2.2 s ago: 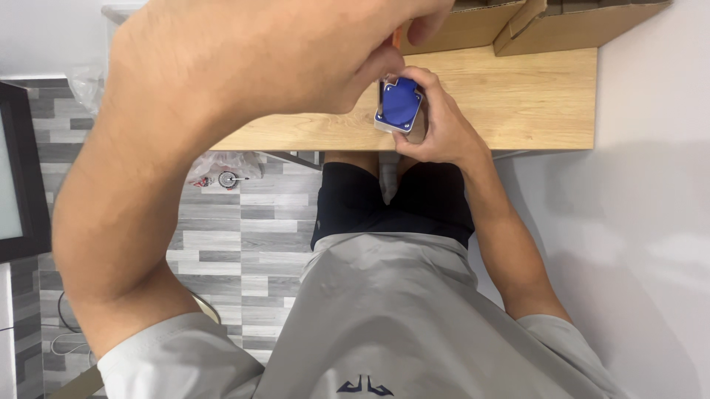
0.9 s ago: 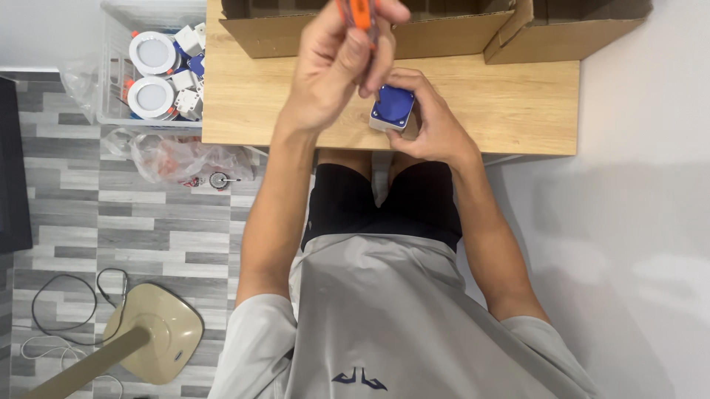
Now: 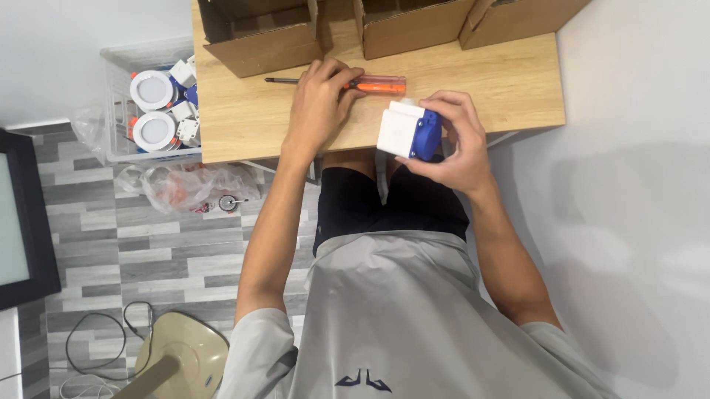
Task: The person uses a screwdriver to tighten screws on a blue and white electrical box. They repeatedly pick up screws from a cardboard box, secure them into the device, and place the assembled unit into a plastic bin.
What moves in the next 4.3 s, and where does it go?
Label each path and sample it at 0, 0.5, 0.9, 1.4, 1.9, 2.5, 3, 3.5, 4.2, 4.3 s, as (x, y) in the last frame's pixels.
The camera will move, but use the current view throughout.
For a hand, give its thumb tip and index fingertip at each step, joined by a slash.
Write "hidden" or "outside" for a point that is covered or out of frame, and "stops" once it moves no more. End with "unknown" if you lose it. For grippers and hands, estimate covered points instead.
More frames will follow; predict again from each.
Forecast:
assembled blue and white socket box: (408, 132) (410, 147) (408, 146) (412, 151) (406, 165) (390, 167) (382, 154) (387, 140) (379, 145) (372, 136)
left hand: (366, 96)/(363, 76) (372, 117)/(375, 86) (402, 176)/(395, 125) (402, 181)/(392, 117) (399, 199)/(390, 138) (383, 192)/(365, 150) (370, 172)/(359, 130) (385, 167)/(368, 138) (387, 175)/(359, 121) (382, 163)/(359, 120)
right hand: (400, 163)/(425, 109) (412, 172)/(424, 138) (417, 197)/(448, 102) (414, 190)/(426, 139) (416, 193)/(424, 143) (409, 195)/(405, 143) (391, 188)/(403, 125) (392, 172)/(408, 122) (391, 184)/(401, 116) (380, 175)/(394, 113)

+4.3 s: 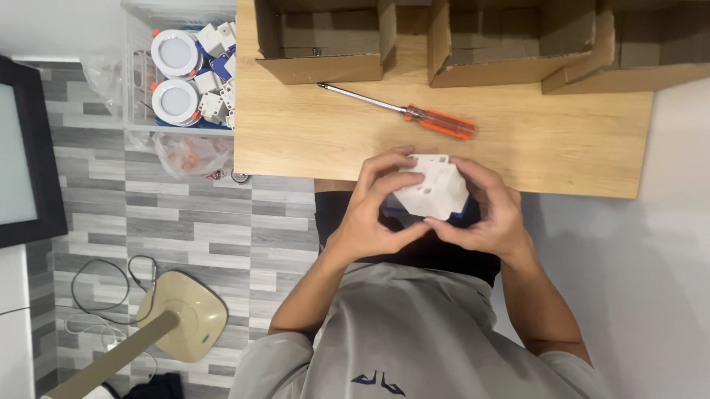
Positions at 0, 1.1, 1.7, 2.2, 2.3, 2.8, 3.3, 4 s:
assembled blue and white socket box: (430, 188) (168, 71) hidden hidden hidden hidden hidden hidden
blue socket cover with black terminal: hidden hidden outside outside outside outside outside (434, 154)
left hand: (437, 224)/(425, 178) (171, 50)/(166, 59) (169, 16)/(117, 1) outside outside outside outside (454, 177)/(459, 157)
right hand: (428, 225)/(459, 164) (451, 151)/(457, 130) (451, 152)/(457, 130) (452, 152)/(458, 129) (453, 151)/(458, 128) (461, 147)/(462, 127) (465, 146)/(466, 124) (642, 55)/(627, 56)

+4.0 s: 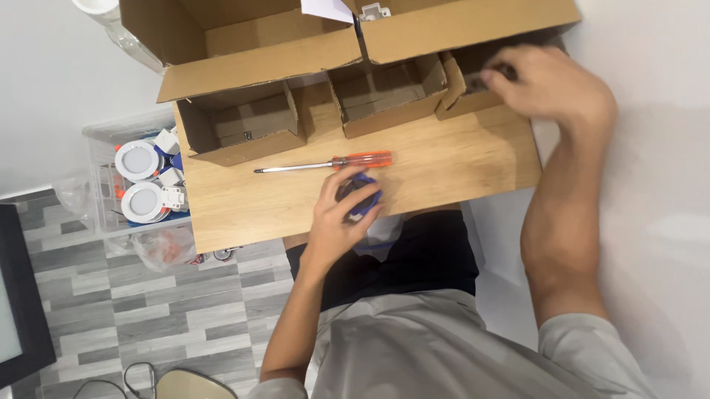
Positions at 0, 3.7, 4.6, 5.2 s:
blue socket cover with black terminal: (361, 195) (373, 204) (319, 215) (332, 223)
left hand: (383, 209)/(381, 193) (397, 231)/(377, 188) (303, 237)/(318, 203) (341, 239)/(324, 203)

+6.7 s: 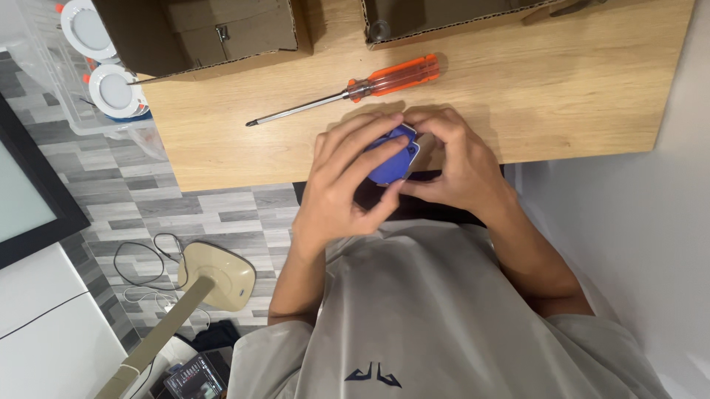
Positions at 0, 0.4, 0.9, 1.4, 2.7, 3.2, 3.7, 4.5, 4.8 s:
blue socket cover with black terminal: (390, 156) (389, 154) (384, 160) (384, 159) (384, 155) (385, 158) (385, 158) (365, 176) (371, 183)
white socket housing: (412, 151) (410, 149) (369, 178) (363, 181) (362, 176) (364, 175) (365, 175) (382, 154) (380, 155)
small open cardboard box: (449, 18) (449, 18) (449, 18) (449, 18) (480, 44) (465, 26) (449, 19) stops
small translucent cable grommet: (379, 31) (379, 31) hidden hidden hidden hidden hidden (409, 161) (407, 163)
left hand: (409, 183)/(411, 144) (407, 181)/(410, 146) (401, 183)/(400, 155) (397, 186)/(402, 155) (400, 185)/(401, 150) (398, 187)/(385, 143) (418, 191)/(367, 140) (389, 201)/(344, 158) (390, 203)/(349, 162)
right hand: (383, 181)/(418, 132) (382, 177)/(415, 129) (422, 195)/(427, 114) (394, 9)/(443, 37) (397, 61)/(384, 43) (421, 33)/(407, 42) unknown

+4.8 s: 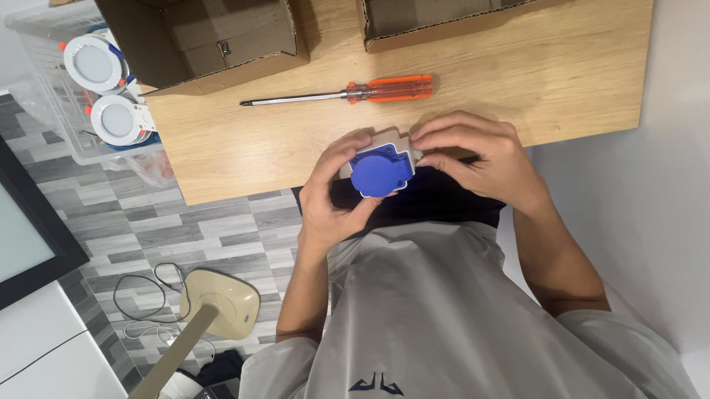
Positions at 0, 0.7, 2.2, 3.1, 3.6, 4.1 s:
orange-handled screwdriver: (346, 93) (346, 93) (343, 89) (396, 73) (409, 93) (431, 42)
blue socket cover with black terminal: (380, 172) (388, 196) (377, 166) (369, 148) (369, 142) (375, 147)
white socket housing: (387, 144) (396, 162) (365, 144) (366, 123) (366, 118) (366, 133)
small translucent cable grommet: (414, 150) (425, 165) hidden hidden hidden hidden
left hand: (400, 191)/(359, 153) (402, 206)/(373, 178) (393, 188)/(365, 147) (370, 166)/(352, 142) (366, 162)/(357, 135) (397, 177)/(357, 130)
right hand: (418, 162)/(414, 152) (421, 183)/(419, 166) (393, 95)/(391, 83) (483, 67)/(478, 42) (491, 78)/(468, 104) (544, 64)/(511, 43)

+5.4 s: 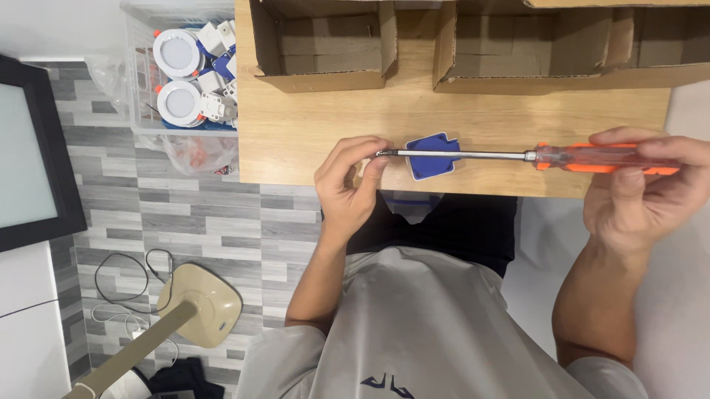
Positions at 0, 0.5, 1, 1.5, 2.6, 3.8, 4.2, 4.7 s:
orange-handled screwdriver: (534, 156) (545, 166) (587, 130) (530, 108) (511, 113) stops
white socket housing: (422, 170) (422, 170) (406, 164) (415, 159) stops
small metal screw: (378, 154) (393, 166) (444, 142) (472, 129) (479, 130) (486, 130) stops
left hand: (387, 162)/(387, 150) (394, 171)/(393, 165) (451, 181)/(424, 138) (455, 187)/(437, 137) stops
right hand: (634, 174)/(652, 155) (653, 177)/(651, 145) outside/(662, 88) (603, 97)/(638, 38) (542, 125)/(559, 24) (516, 151)/(536, 48) (514, 144)/(536, 43) (557, 128)/(531, 62)

